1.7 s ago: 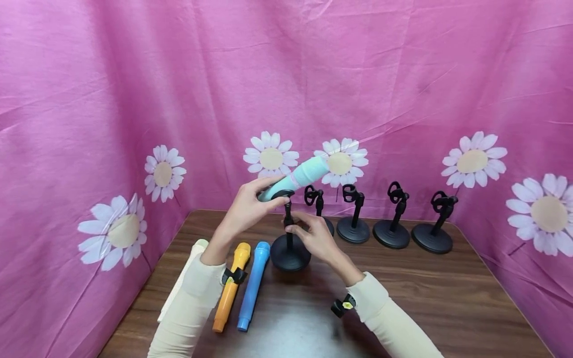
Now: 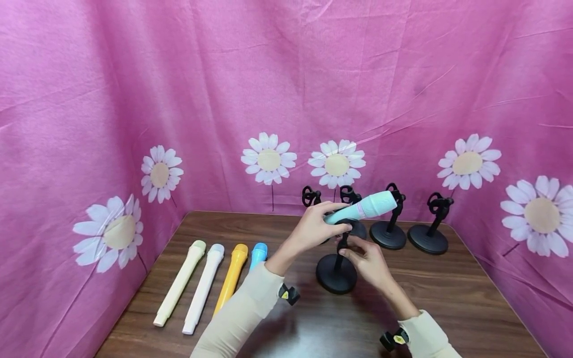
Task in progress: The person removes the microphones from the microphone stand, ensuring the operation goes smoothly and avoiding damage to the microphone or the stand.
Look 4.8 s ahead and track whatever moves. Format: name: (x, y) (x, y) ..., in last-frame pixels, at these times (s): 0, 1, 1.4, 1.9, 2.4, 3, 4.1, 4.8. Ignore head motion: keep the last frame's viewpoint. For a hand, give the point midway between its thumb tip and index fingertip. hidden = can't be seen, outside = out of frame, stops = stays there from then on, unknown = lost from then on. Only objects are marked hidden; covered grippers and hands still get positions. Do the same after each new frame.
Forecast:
mint green microphone: (359, 211) (354, 210) (349, 210) (337, 214) (330, 220) (331, 219) (332, 219) (332, 215)
left hand: (358, 217) (355, 217) (352, 217) (346, 221) (344, 228) (342, 220) (346, 208) (347, 202)

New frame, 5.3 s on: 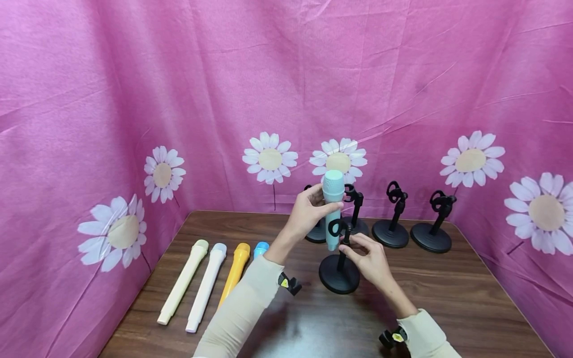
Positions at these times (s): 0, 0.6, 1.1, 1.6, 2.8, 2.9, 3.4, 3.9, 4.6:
mint green microphone: (333, 209) (333, 204) (333, 198) (331, 185) (303, 173) (299, 177) (287, 193) (284, 217) (284, 247)
left hand: (348, 196) (349, 190) (349, 184) (345, 170) (317, 153) (312, 154) (299, 171) (298, 193) (299, 223)

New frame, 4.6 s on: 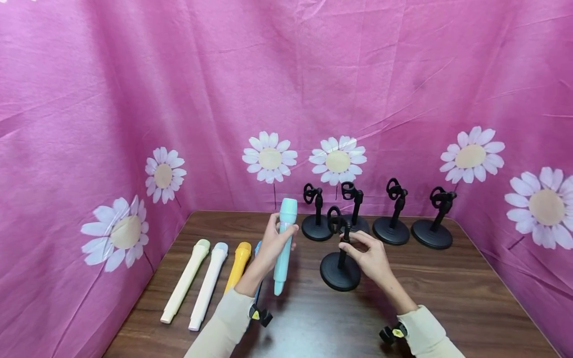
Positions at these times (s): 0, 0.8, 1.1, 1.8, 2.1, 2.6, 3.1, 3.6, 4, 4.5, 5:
mint green microphone: (284, 246) (286, 267) (289, 274) (289, 283) (289, 284) (292, 284) (291, 284) (283, 283) (283, 283) (289, 284) (289, 284)
left hand: (299, 221) (298, 243) (296, 249) (296, 259) (298, 261) (299, 261) (297, 263) (289, 258) (289, 255) (288, 242) (320, 215)

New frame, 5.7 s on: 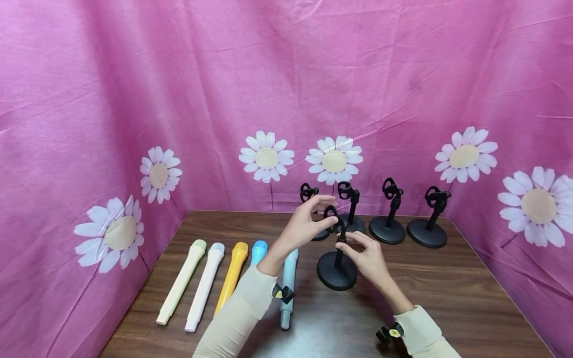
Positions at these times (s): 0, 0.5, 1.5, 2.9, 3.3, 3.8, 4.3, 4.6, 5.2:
left hand: (344, 209) (341, 210) (336, 216) stops

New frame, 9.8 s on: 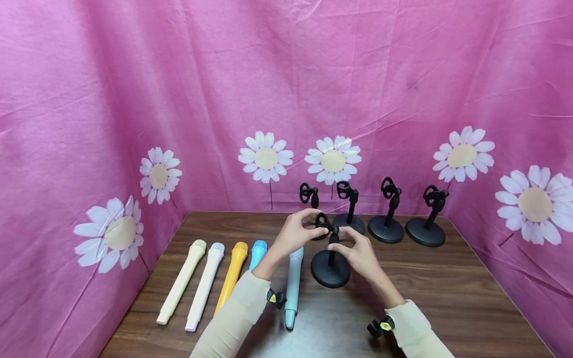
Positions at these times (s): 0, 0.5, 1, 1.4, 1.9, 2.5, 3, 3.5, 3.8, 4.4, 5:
black microphone stand: (332, 255) (332, 254) (332, 254) (331, 253) (332, 254) (331, 251) (322, 236) (306, 222) (295, 216) (278, 208) (273, 207)
left hand: (333, 224) (332, 223) (331, 223) (331, 223) (333, 223) (330, 219) (316, 203) (300, 191) (289, 184) (269, 173) (265, 174)
right hand: (337, 240) (337, 242) (335, 241) (335, 239) (336, 246) (334, 252) (325, 236) (308, 224) (297, 218) (281, 207) (276, 205)

